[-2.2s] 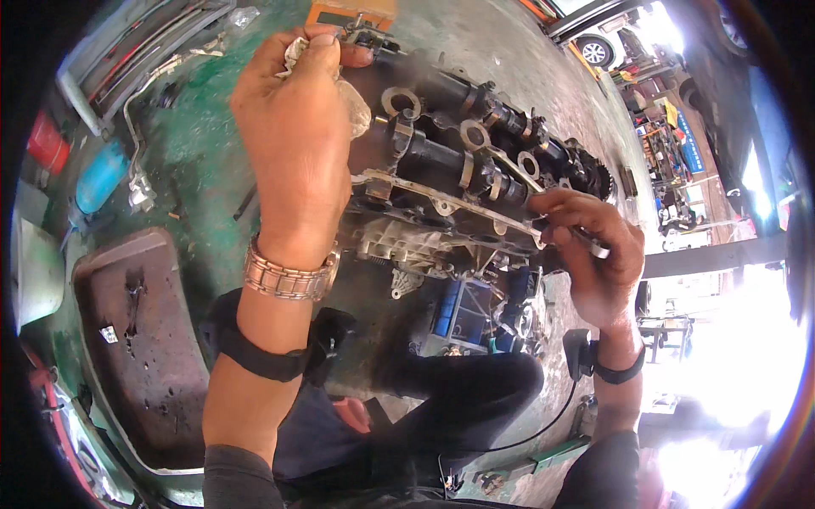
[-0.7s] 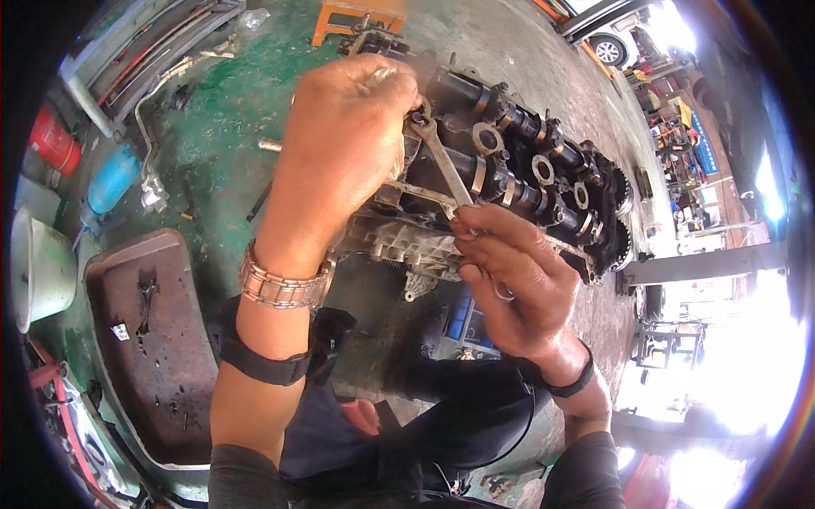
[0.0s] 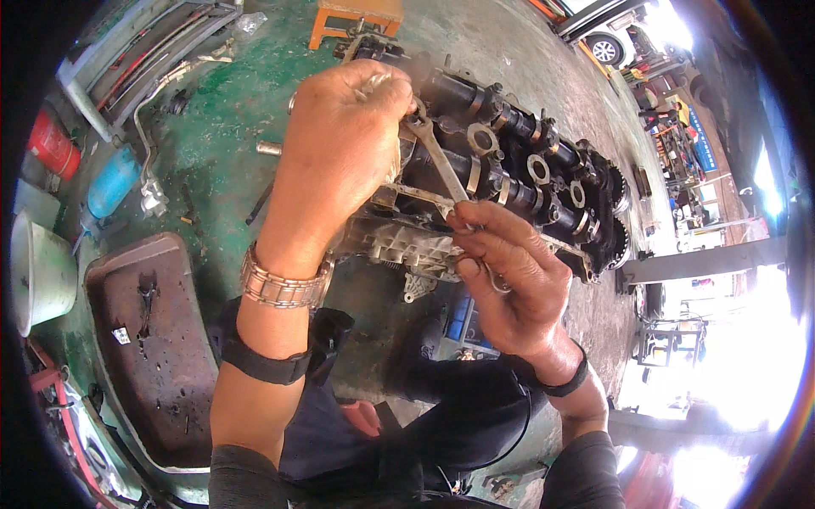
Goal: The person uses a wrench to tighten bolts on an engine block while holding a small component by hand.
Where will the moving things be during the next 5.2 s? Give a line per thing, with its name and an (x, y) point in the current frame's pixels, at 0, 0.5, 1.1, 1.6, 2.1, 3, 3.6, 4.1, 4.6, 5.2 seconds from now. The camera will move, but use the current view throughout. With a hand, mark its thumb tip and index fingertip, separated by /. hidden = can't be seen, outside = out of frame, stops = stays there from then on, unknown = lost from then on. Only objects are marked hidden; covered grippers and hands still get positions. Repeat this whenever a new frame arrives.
silver combination wrench: (460, 199) (458, 195) (484, 180) (502, 182) (480, 184) (468, 185) (470, 186) (494, 189) (491, 186) (493, 164)
left hand: (408, 82)/(412, 84) (411, 81)/(414, 85) (408, 87)/(413, 89) (409, 82)/(415, 87) (406, 82)/(412, 85) (408, 80)/(412, 83) (398, 88)/(411, 105) (405, 83)/(411, 89) (398, 89)/(410, 103) (393, 90)/(409, 105)
right hand: (469, 256)/(464, 238) (466, 250)/(461, 231) (503, 226)/(495, 201) (529, 229)/(518, 208) (509, 233)/(496, 212) (495, 234)/(480, 208) (493, 239)/(479, 212) (519, 236)/(504, 209) (519, 231)/(503, 207) (527, 199)/(508, 183)

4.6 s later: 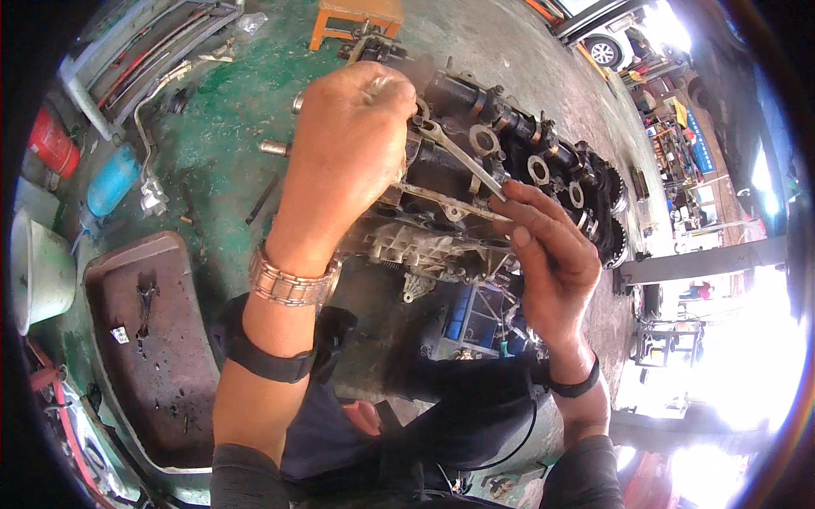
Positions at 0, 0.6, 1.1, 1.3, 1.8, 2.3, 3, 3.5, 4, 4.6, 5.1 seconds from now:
silver combination wrench: (493, 186) (495, 165) (493, 135) (489, 126) (467, 74) (406, 66) (577, 188) (486, 347) (474, 364) (470, 362) (511, 328)
crumpled white rag: (379, 93) (378, 93) (378, 91) (378, 91) (381, 90) (293, 60) (367, 82) (394, 112) (360, 89) (346, 88) (345, 77)
left hand: (404, 91)/(415, 104) (399, 91)/(414, 106) (406, 85)/(411, 89) (401, 86)/(410, 111) (400, 80)/(406, 106) (329, 37)/(339, 36) (379, 74)/(392, 65) (410, 119)/(403, 95) (396, 102)/(372, 91) (383, 86)/(356, 88) (385, 67)/(381, 57)
right hand: (520, 230)/(504, 206) (528, 199)/(509, 183) (538, 153)/(529, 134) (535, 130)/(527, 119) (488, 46)/(487, 43) (369, 19)/outside (618, 160)/(622, 138) (470, 356)/(469, 335) (467, 373)/(473, 346) (465, 370)/(472, 345) (519, 331)/(542, 301)

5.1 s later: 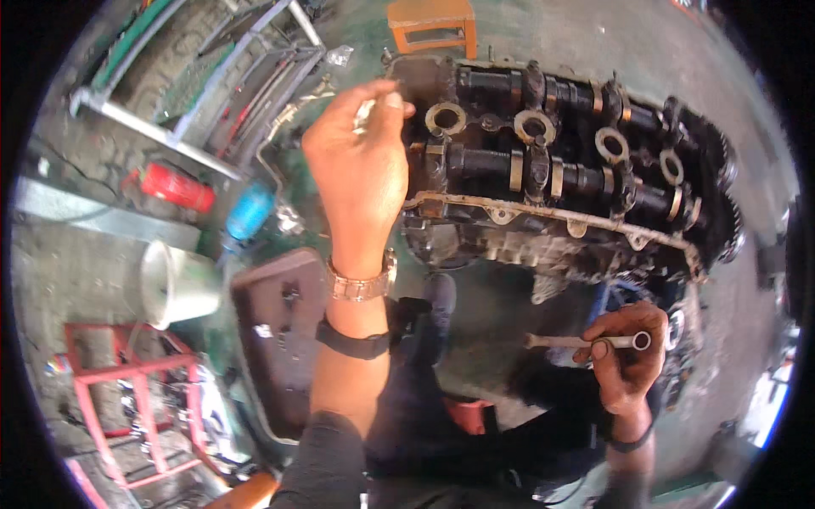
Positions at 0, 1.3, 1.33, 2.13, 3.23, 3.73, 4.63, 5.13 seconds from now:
silver combination wrench: (587, 341) (545, 199) (546, 199) (550, 187) (567, 105) (497, 63) (419, 210) (382, 284)
left hand: (393, 95)/(390, 85) (422, 106)/(438, 128) (423, 106)/(439, 128) (426, 110)/(440, 127) (431, 117)/(434, 145) (440, 117)/(444, 131) (326, 95)/(343, 119) (259, 187)/(270, 189)
right hand: (596, 346)/(626, 310) (505, 248)/(495, 229) (506, 248)/(496, 228) (519, 233)/(510, 214) (572, 93)/(572, 84) (431, 54)/(444, 38) (390, 68)/(393, 52) (543, 346)/(539, 335)

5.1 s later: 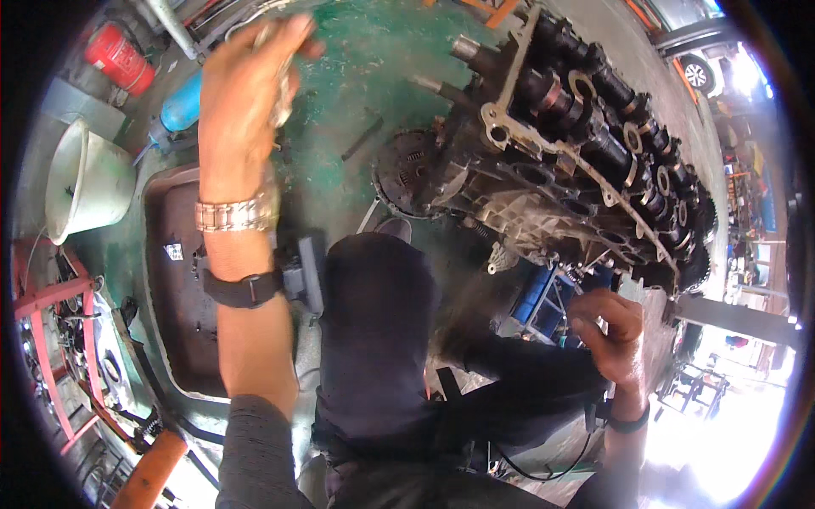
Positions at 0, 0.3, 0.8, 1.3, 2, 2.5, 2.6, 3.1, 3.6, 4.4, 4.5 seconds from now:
silver combination wrench: (368, 216) (368, 216) (367, 213) (358, 215) hidden (666, 285) (667, 261) (613, 230) (612, 204) (610, 195) (611, 195)
crumpled white rag: hidden hidden hidden hidden (262, 16) (636, 187) (655, 210) (557, 97) stops
left hand: (306, 32)/(310, 45) (327, 202)/(321, 209) (365, 227)/(354, 228) (354, 231)/(349, 231) (325, 11)/outside (651, 286)/(662, 275) (672, 225)/(679, 217) (594, 107)/(596, 104) (589, 103)/(594, 101) (585, 101)/(584, 99) (585, 102)/(583, 99)
right hand: (573, 319)/(574, 308) (548, 320)/(546, 314) (523, 308)/(519, 301) (516, 309)/(515, 300) (557, 291)/(561, 264) (685, 304)/(669, 282) (680, 303)/(666, 282) (619, 281)/(617, 261) (602, 255)/(602, 233) (582, 250)/(578, 225) (581, 250)/(578, 224)

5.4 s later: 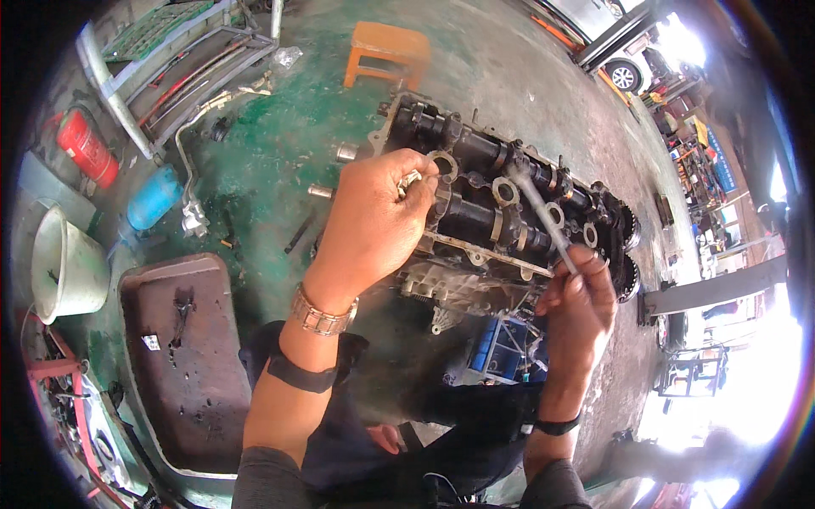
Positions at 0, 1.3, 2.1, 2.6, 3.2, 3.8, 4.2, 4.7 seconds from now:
silver combination wrench: (548, 223) (453, 270) (489, 251) (504, 176) (346, 175) (488, 247) (518, 207) (441, 137)
crumpled white rag: (407, 182) (410, 183) (413, 176) (427, 179) (305, 157) (405, 152) (415, 161) (365, 146)
left hand: (431, 180)/(432, 177) (434, 183)/(433, 180) (433, 176)/(436, 173) (439, 174)/(436, 175) (285, 104)/(298, 102) (438, 150)/(442, 160) (436, 159)/(435, 168) (380, 117)/(388, 124)
right hand: (576, 271)/(570, 248) (467, 315)/(464, 288) (517, 274)/(524, 258) (524, 158)/(537, 143) (360, 192)/(332, 152) (515, 312)/(512, 304) (560, 210)/(554, 182) (418, 105)/(427, 89)

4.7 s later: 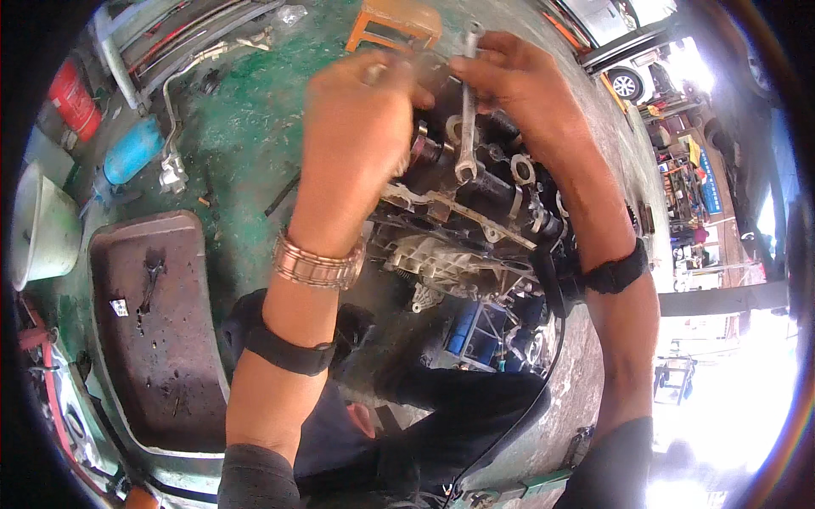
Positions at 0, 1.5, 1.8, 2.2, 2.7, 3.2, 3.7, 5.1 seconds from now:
silver combination wrench: (469, 102) (523, 211) (511, 221) (506, 219) (495, 210) (532, 173) (497, 93) (568, 177)
crumpled white rag: (388, 95) (438, 117) (437, 117) (436, 117) (436, 119) (441, 119) stops
left hand: (413, 66)/(417, 76) (470, 120)/(466, 133) (470, 123)/(465, 133) (470, 120)/(470, 122) (466, 125)/(467, 122) (471, 125)/(472, 128) (470, 116)/(468, 123) (480, 116)/(477, 121)
right hand: (453, 62)/(459, 51) (531, 261)/(533, 242) (514, 276)/(513, 258) (505, 279)/(504, 256) (489, 277)/(492, 251) (578, 196)/(567, 175) (502, 66)/(503, 60) (590, 198)/(581, 178)

